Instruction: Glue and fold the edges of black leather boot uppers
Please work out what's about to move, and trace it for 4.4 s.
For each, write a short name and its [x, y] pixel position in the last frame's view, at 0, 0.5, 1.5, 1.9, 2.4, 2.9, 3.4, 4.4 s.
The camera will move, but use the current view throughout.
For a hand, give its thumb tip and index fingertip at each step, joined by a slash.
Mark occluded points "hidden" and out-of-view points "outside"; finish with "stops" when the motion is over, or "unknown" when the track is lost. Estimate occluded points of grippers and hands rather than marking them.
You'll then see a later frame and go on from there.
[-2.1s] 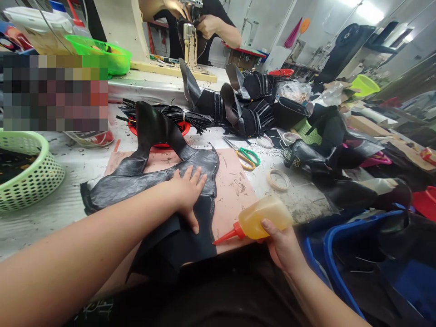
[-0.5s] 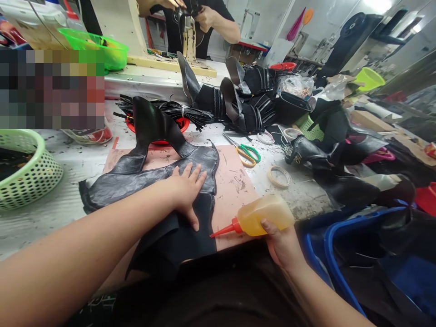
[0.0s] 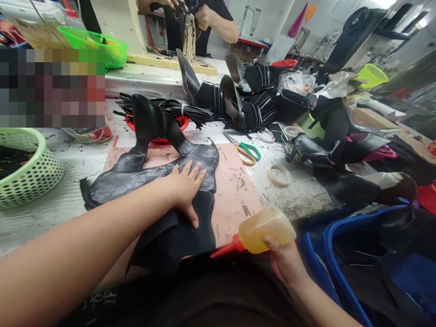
yellow glue bottle with red nozzle: [263, 232] [297, 217] [314, 215] [282, 180] [227, 141] [227, 143] [225, 145] [230, 161]
black leather boot upper: [160, 185] [154, 200] [119, 227] [120, 223] [133, 213] stops
left hand: [195, 228]/[206, 170] [154, 216]/[152, 204] [186, 211]/[177, 191] [193, 206]/[186, 187] [186, 190]/[186, 174] stops
right hand: [264, 235]/[262, 226] [314, 214]/[293, 208] [330, 212]/[308, 203] [290, 177]/[271, 172] [225, 139]/[228, 140] [225, 140]/[228, 142] [223, 143]/[227, 144] [228, 161]/[230, 158]

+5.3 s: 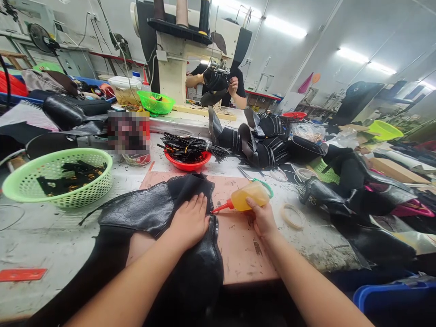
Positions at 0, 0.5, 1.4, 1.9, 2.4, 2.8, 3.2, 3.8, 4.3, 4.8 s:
yellow glue bottle with red nozzle: [249, 196] [249, 200] [257, 223] [268, 244] [272, 251] [296, 247] [296, 216] [284, 224] stops
right hand: [248, 197]/[247, 194] [248, 201]/[248, 197] [255, 225]/[255, 218] [267, 247]/[265, 235] [271, 255]/[271, 241] [277, 248]/[298, 224] [292, 216]/[282, 218] [236, 303]/[220, 284] [235, 295]/[222, 271] [295, 202]/[310, 169]

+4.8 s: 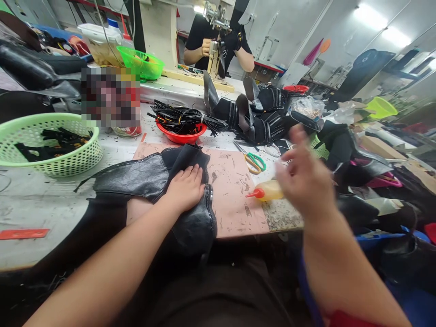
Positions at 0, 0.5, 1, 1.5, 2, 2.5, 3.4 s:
right hand: [283, 165]/[302, 129] [314, 238]/[314, 241] [278, 245]/[266, 226] [222, 251]/[211, 230] [219, 252]/[209, 231] [245, 244]/[246, 217] [253, 244]/[234, 229]

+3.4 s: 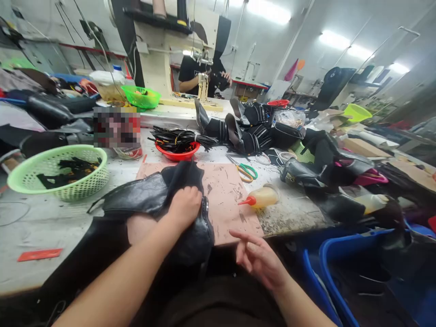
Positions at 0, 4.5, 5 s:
yellow glue bottle with red nozzle: [263, 198] [269, 193] [253, 185]
left hand: [196, 199]/[196, 198] [278, 195]/[276, 178] [266, 163]/[248, 151]
right hand: [245, 245]/[229, 235] outside unknown

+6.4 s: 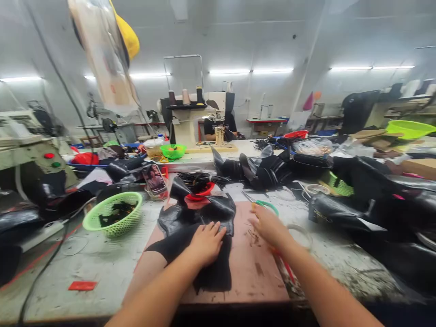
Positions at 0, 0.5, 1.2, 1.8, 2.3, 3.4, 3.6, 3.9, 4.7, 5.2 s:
yellow glue bottle with red nozzle: [276, 245] [273, 225] [279, 204] [270, 192] [260, 195] [257, 198] [257, 199] [257, 199] [255, 202] [258, 207]
left hand: [220, 238]/[225, 227] [227, 230]/[228, 217] [227, 235]/[229, 223] stops
right hand: [249, 219]/[247, 213] [266, 216]/[272, 219] [286, 205]/[282, 202] [275, 194]/[274, 192] [263, 197]/[265, 195] [255, 201]/[260, 199] [255, 201]/[261, 198] [255, 201]/[260, 199] [254, 204]/[258, 203] [255, 210]/[262, 208]

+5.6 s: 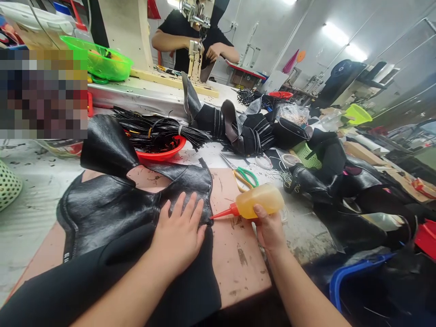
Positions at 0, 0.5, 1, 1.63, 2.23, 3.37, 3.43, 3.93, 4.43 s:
yellow glue bottle with red nozzle: [258, 202] [260, 213] [263, 227] [274, 255] [316, 291] [355, 293] [351, 288] [343, 278] [287, 214]
black leather boot upper: [135, 218] [135, 218] [135, 218] [135, 218] [134, 217] [90, 251] [94, 244] [126, 249] [98, 258]
left hand: [202, 222]/[202, 201] [203, 230]/[202, 203] [205, 248]/[202, 204] unknown
right hand: [255, 205]/[257, 198] [257, 216]/[259, 204] [261, 234]/[261, 221] [273, 264]/[269, 243] [331, 304]/[305, 270] [385, 309]/[337, 273] [380, 304]/[334, 271] [370, 290]/[327, 261] [295, 223]/[276, 212]

